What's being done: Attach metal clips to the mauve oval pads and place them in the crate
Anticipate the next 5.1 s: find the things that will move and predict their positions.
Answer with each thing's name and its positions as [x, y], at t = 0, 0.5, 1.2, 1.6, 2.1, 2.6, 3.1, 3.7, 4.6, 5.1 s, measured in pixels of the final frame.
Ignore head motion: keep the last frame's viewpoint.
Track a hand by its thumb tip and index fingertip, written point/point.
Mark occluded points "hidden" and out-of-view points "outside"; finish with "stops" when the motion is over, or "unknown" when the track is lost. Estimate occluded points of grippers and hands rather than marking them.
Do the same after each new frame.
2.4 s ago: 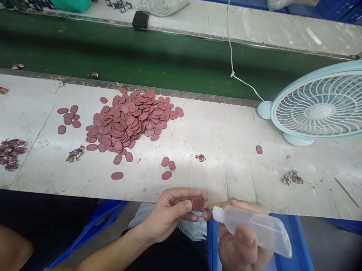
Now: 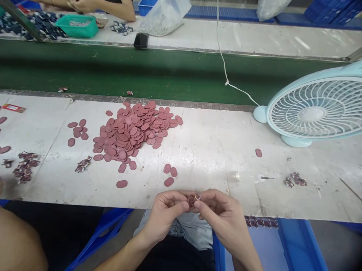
translucent glue bottle: [247, 178] [247, 178] [247, 178] [247, 178] [247, 178] [247, 178] [247, 178] [251, 183] [252, 206] [252, 228]
mauve oval pad: [191, 201] [192, 199] [279, 237] [258, 239] [252, 236] [250, 235] hidden hidden hidden hidden
mauve oval pad: [167, 169] [167, 169] [168, 167] [163, 173] [159, 174] [158, 172] [161, 178] [196, 201] [200, 204] [199, 203]
metal clip with mauve strap: [196, 198] [196, 195] [285, 239] [260, 239] [254, 236] [252, 235] hidden hidden hidden hidden
left hand: [190, 203]/[189, 205] [188, 200]/[190, 203] [167, 175]/[172, 169] [166, 176]/[156, 165] [161, 169]/[156, 167] [162, 173]/[155, 170] [166, 182]/[155, 176] [188, 203]/[192, 193] [197, 205]/[200, 197] [196, 204]/[198, 196]
right hand: [194, 203]/[194, 200] [195, 198]/[196, 197] [288, 242]/[288, 239] [258, 238]/[259, 238] [249, 233]/[252, 232] [248, 232]/[252, 232] [276, 230]/[274, 230] [262, 175]/[250, 171] unknown

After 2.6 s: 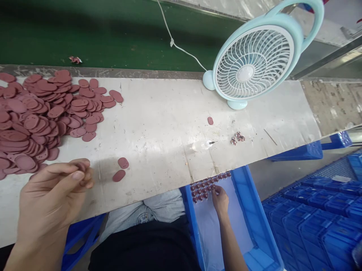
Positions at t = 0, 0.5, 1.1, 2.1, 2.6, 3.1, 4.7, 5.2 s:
translucent glue bottle: [201, 145] [201, 145] [203, 151] [202, 174] [201, 193] [204, 188] hidden hidden
mauve oval pad: [82, 172] [89, 178] [126, 195] [127, 196] [130, 195] [129, 194] hidden [51, 186]
left hand: [90, 171]/[75, 171] [101, 180]/[81, 177] [125, 197]/[132, 183] [139, 195]/[142, 184] stops
right hand: [212, 188]/[215, 186] [226, 181]/[226, 181] [208, 141]/[198, 139] unknown

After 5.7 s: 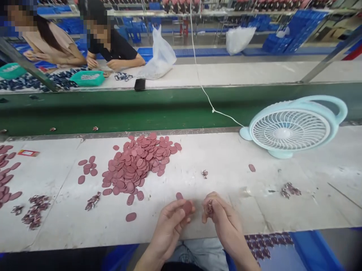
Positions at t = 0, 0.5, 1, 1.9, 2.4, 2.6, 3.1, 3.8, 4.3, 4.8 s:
translucent glue bottle: [253, 192] [253, 192] [253, 192] [253, 192] [253, 192] [253, 192] [253, 192] [253, 192] [253, 192] [262, 201]
mauve oval pad: [187, 208] [196, 209] [201, 214] [201, 211] [233, 221] [262, 243] outside [266, 268] hidden hidden
mauve oval pad: [179, 196] [179, 196] [179, 196] [179, 196] [179, 197] [177, 195] [189, 210] [181, 204] [182, 211] [204, 224]
metal clip with mauve strap: [210, 208] [210, 208] [205, 210] [205, 208] [241, 216] [274, 239] outside [272, 269] hidden hidden
left hand: [183, 208]/[183, 202] [194, 213]/[193, 205] [199, 218]/[196, 213] [198, 214]/[197, 214] [181, 201]/[183, 194] [183, 199]/[183, 190] [196, 213]/[195, 212] [191, 209]/[187, 199] [186, 216]/[185, 201] [203, 225]/[206, 214]
right hand: [216, 197]/[205, 204] [210, 208]/[205, 206] [206, 212]/[201, 209] [206, 213]/[201, 206] [239, 224]/[235, 216] [269, 247]/[267, 237] outside [263, 267]/[265, 266] [289, 250]/[275, 242] [268, 197]/[252, 194]

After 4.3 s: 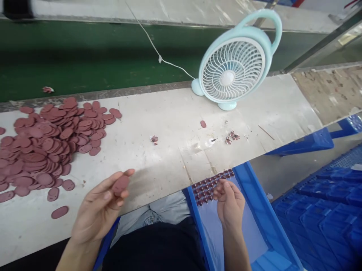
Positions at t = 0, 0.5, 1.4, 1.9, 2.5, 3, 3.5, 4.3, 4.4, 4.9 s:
translucent glue bottle: [203, 145] [204, 150] [191, 186] [192, 189] [206, 165] [197, 151] [196, 148] [195, 144] stops
mauve oval pad: [120, 184] [135, 190] [132, 189] [132, 192] [127, 192] [104, 190] [87, 203] [123, 186] stops
metal clip with mauve strap: [48, 90] [48, 90] [48, 90] [48, 90] [48, 90] [48, 90] [73, 127] [114, 188] [119, 189] [116, 186]
left hand: [114, 190]/[118, 174] [136, 192]/[143, 180] [132, 190]/[143, 178] [133, 191]/[142, 181] [129, 193]/[138, 182] [104, 189]/[117, 179] [82, 203]/[100, 189] [123, 189]/[129, 179] [127, 190]/[132, 180] [127, 189]/[130, 194]
right hand: [224, 181]/[216, 179] [204, 144]/[190, 146] [160, 190]/[161, 176] [152, 192]/[154, 177] [187, 167]/[177, 163] [174, 141]/[171, 146] [60, 66]/[69, 61] [133, 187]/[129, 183] [135, 188]/[131, 183] [133, 188]/[136, 186]

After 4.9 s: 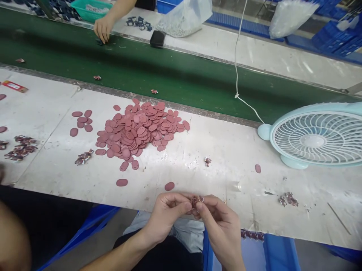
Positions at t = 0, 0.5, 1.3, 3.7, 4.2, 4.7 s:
translucent glue bottle: [249, 188] [249, 188] [249, 188] [245, 231] [245, 235] [249, 242]
mauve oval pad: [195, 202] [196, 201] [253, 270] hidden hidden hidden
mauve oval pad: [170, 186] [170, 186] hidden [203, 210] [205, 211] [206, 212]
metal clip with mauve strap: [199, 200] [201, 202] [259, 270] hidden hidden hidden
right hand: [197, 205]/[197, 203] [201, 205]/[199, 199] [255, 266]/[254, 268] [233, 224]/[236, 214] [233, 234]/[231, 211] [241, 231]/[234, 209]

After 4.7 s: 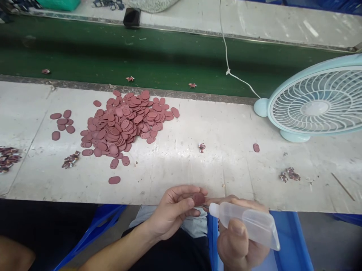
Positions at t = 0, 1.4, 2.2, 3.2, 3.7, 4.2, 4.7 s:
translucent glue bottle: [245, 223] hidden hidden [252, 167] stops
mauve oval pad: [198, 199] [150, 173] [141, 181] [185, 197] [192, 199] [194, 202] [197, 206]
mauve oval pad: [114, 180] [114, 180] [114, 180] [114, 180] [114, 180] [114, 180] [138, 176]
metal clip with mauve strap: [193, 85] [200, 100] hidden [202, 141] stops
metal clip with mauve strap: [131, 78] [131, 78] hidden [191, 197] [198, 198] [200, 203] [202, 207]
left hand: [196, 200]/[198, 190] [146, 173]/[151, 166] [135, 180]/[142, 172] [183, 202]/[181, 200] [187, 202]/[187, 205] [183, 208]/[186, 202] [136, 186]/[132, 165]
right hand: [237, 213]/[229, 192] [197, 105]/[199, 105] [143, 78]/[146, 72] [188, 202]/[184, 192] [195, 200]/[192, 197] [200, 200]/[195, 196] [203, 203]/[199, 199]

